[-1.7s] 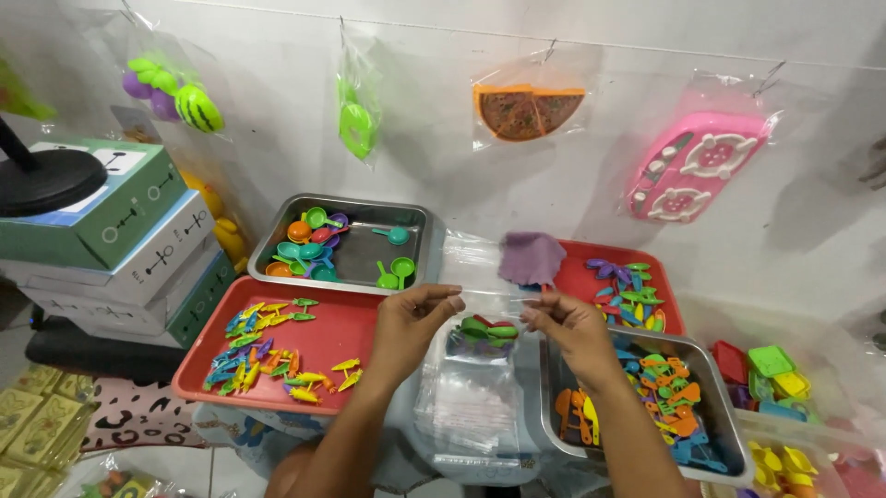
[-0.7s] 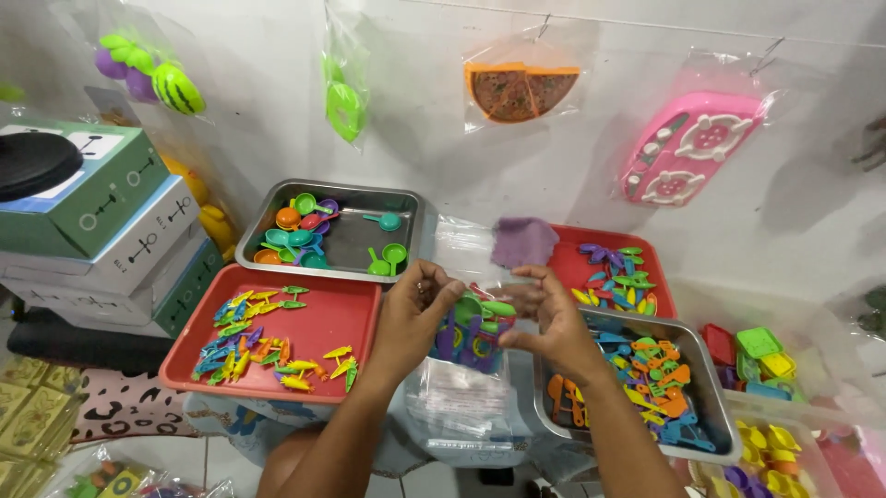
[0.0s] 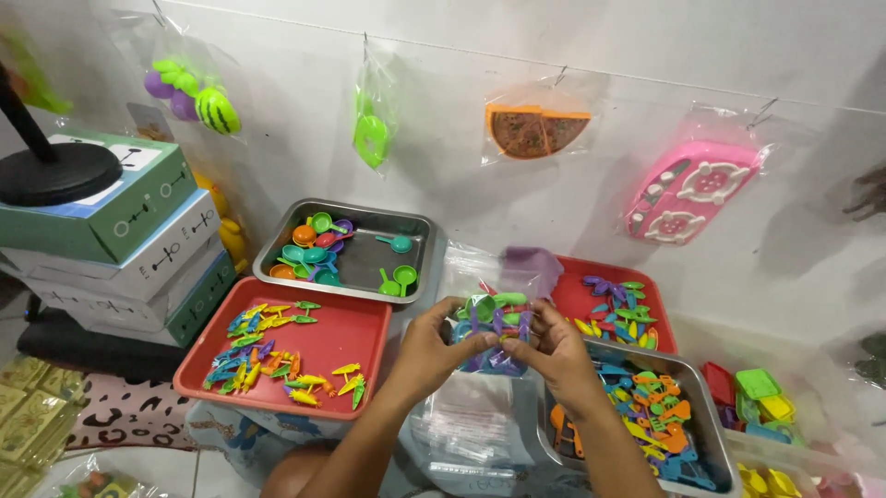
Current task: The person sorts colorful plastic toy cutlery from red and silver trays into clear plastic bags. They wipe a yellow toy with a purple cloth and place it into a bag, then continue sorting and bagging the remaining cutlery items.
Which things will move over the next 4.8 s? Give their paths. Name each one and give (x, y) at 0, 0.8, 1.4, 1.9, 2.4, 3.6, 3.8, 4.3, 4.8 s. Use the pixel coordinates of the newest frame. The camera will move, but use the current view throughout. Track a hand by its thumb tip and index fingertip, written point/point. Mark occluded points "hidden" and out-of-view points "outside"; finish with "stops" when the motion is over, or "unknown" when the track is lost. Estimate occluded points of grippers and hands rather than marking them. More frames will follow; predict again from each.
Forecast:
clear bag of toy kitchenware: (494, 332) (489, 330) (489, 333) (502, 338) (496, 309) outside outside outside hidden
left hand: (492, 345)/(479, 309) (470, 315)/(519, 314) (473, 323)/(511, 316) (471, 317)/(486, 309) (472, 332)/(471, 312) outside outside outside outside
right hand: (509, 347)/(514, 307) (475, 337)/(474, 286) (482, 341)/(471, 299) (546, 318)/(592, 276) (558, 316)/(527, 287) (369, 451)/(372, 420) (383, 460)/(380, 430) (341, 479)/(342, 457) (369, 478)/(361, 461)

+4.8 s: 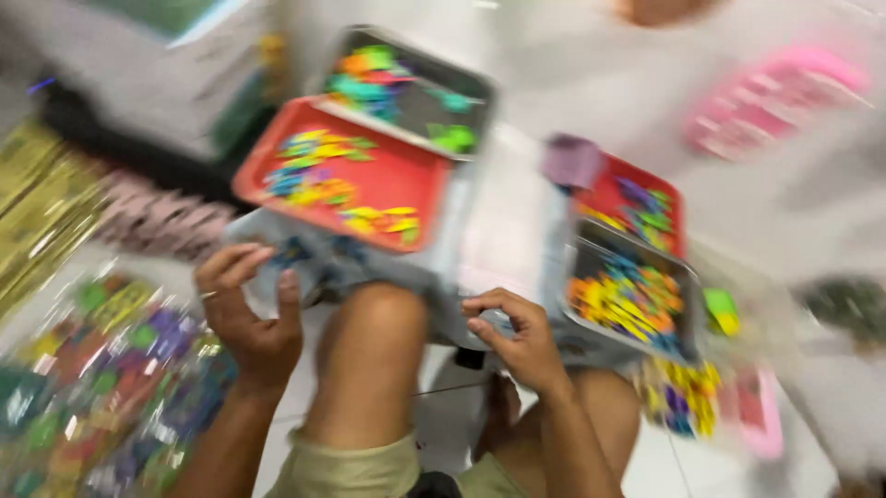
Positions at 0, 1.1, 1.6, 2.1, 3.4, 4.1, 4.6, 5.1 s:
purple cloth: (570, 160) (570, 160) (570, 160) (570, 160) (651, 226) (541, 276) (574, 259) (532, 271)
yellow toy stove: hidden (743, 368) (702, 335) (706, 346) (540, 206) hidden hidden (571, 204)
right hand: (471, 322)/(468, 307) (762, 362)/(767, 373) (712, 356)/(726, 340) (713, 357)/(716, 356) (687, 219)/(684, 227) (558, 297)/(563, 268) (604, 261)/(620, 215) (561, 281)/(573, 229)

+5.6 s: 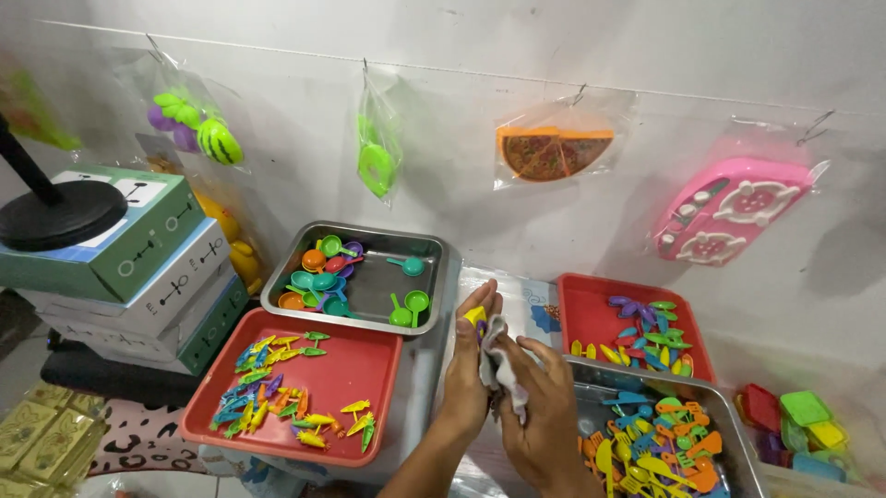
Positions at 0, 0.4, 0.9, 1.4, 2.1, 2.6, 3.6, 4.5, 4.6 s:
purple cloth: (504, 365) (485, 392) (511, 358) (502, 374) (545, 358) (584, 345) (533, 388) (504, 377) (518, 376)
yellow toy stove: (476, 321) (461, 329) (495, 387) (498, 376) (501, 362) (482, 358) (490, 375) (491, 396) (501, 401)
left hand: (457, 324)/(489, 285) (420, 308)/(473, 275) (475, 326)/(530, 305) (476, 328)/(517, 303) (477, 316)/(490, 305) (475, 331)/(496, 298) (474, 318)/(517, 307) (485, 321)/(524, 312) (498, 328)/(532, 315)
right hand: (505, 399)/(498, 339) (492, 426)/(476, 363) (513, 379)/(511, 323) (497, 397)/(498, 339) (564, 361)/(539, 341) (568, 358)/(577, 341) (534, 398)/(514, 349) (511, 395)/(507, 343) (517, 390)/(515, 348)

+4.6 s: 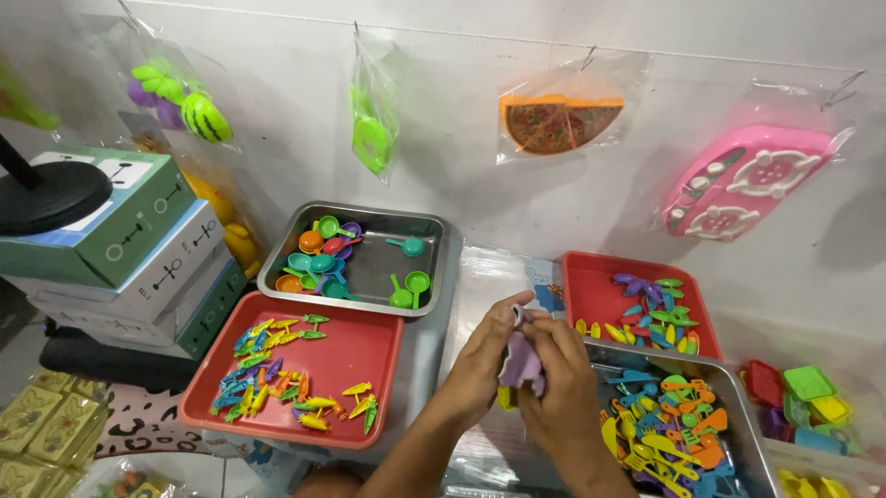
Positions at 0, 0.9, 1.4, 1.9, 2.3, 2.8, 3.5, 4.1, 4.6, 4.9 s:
purple cloth: (521, 357) (515, 379) (511, 363) (533, 366) (487, 380) (511, 367) (562, 339) (558, 354) (519, 349) (512, 360)
yellow toy stove: (505, 385) (484, 345) (477, 318) (483, 320) (479, 312) (499, 316) (498, 328) (472, 350) stops
left hand: (501, 310)/(535, 296) (474, 296)/(494, 270) (445, 287)/(479, 260) (453, 292)/(490, 259) (451, 291)/(492, 266) (473, 296)/(513, 278) (499, 305)/(500, 283) (556, 369)/(547, 296) (522, 321)/(525, 315) (505, 323)/(518, 316)
right hand: (521, 373)/(519, 330) (522, 396)/(495, 356) (528, 393)/(503, 344) (519, 358)/(517, 335) (500, 405)/(475, 360) (520, 392)/(497, 345) (592, 324)/(589, 310) (591, 309)/(583, 322) (543, 345)/(539, 339) (520, 382)/(529, 368)

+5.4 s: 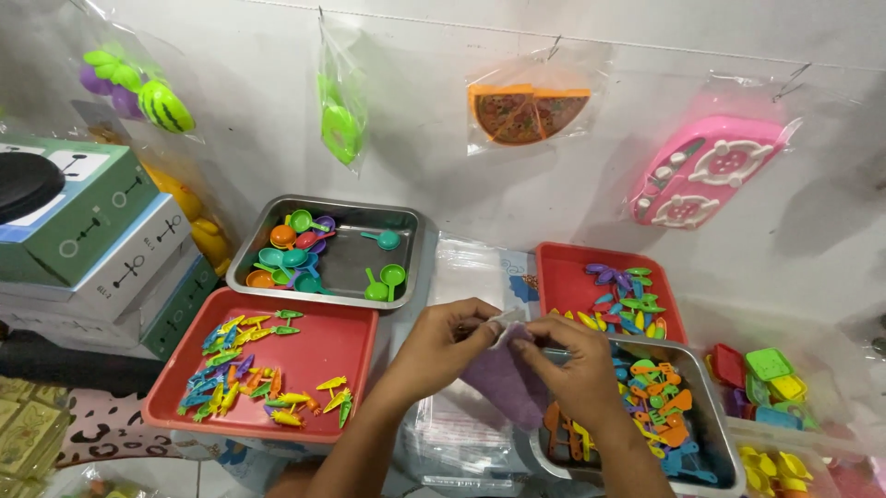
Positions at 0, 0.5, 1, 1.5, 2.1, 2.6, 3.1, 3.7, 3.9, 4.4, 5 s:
purple cloth: (507, 373) (502, 372) (522, 338) (537, 366) (469, 300) (408, 295) (370, 292) (480, 300) (471, 311) (497, 345) (484, 290)
small yellow toy pot: hidden hidden hidden hidden hidden hidden (767, 465) (582, 302) (495, 296) (524, 340) (543, 323)
left hand: (495, 330)/(506, 329) (499, 364)/(516, 335) (503, 335)/(505, 291) (510, 378)/(502, 386) (465, 290)/(471, 270) unknown
right hand: (517, 350)/(516, 336) (507, 369)/(508, 348) (547, 345)/(553, 308) (547, 345)/(546, 329) (838, 439)/(843, 430) (747, 471)/(757, 465) (765, 469)/(782, 466) (585, 330)/(588, 283) (485, 327)/(494, 280) (511, 363)/(525, 322) (530, 357)/(558, 296)

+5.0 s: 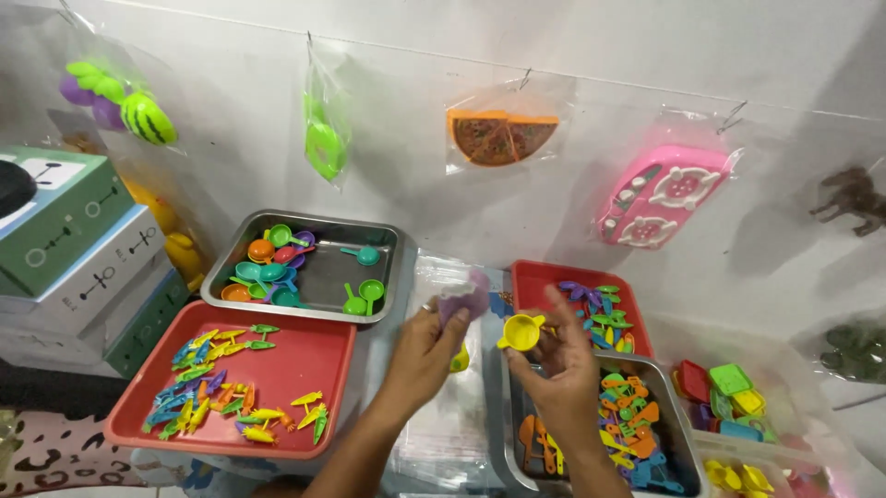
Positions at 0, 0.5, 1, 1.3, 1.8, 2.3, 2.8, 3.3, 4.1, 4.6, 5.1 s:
purple cloth: (465, 299) (484, 351) (444, 346) (404, 316) (464, 377) (538, 319) (511, 335) (530, 312) (485, 338) (530, 321) (510, 334)
small yellow toy pot: (521, 332) (486, 351) (479, 336) (458, 381) stops
small teal toy pan: hidden hidden hidden hidden hidden hidden (286, 249) (330, 247) (469, 315) (468, 315) (464, 322)
left hand: (462, 316)/(471, 336) (467, 335)/(490, 339) (443, 317)/(451, 343) (391, 299)/(409, 305) (439, 374)/(442, 366) (305, 291)/(308, 274) (269, 280)/(280, 257) (341, 274)/(338, 234) (472, 335)/(480, 303) (457, 318)/(477, 300) (463, 319)/(459, 313)
right hand: (507, 362)/(534, 305) (471, 374)/(484, 337) (465, 355)/(477, 320) (456, 407)/(455, 368) (475, 373)/(468, 356) (556, 300)/(551, 296) (531, 318)/(517, 312) (564, 296)/(548, 284) (483, 352)/(475, 329) (540, 316)/(526, 305) (493, 344)/(500, 353)

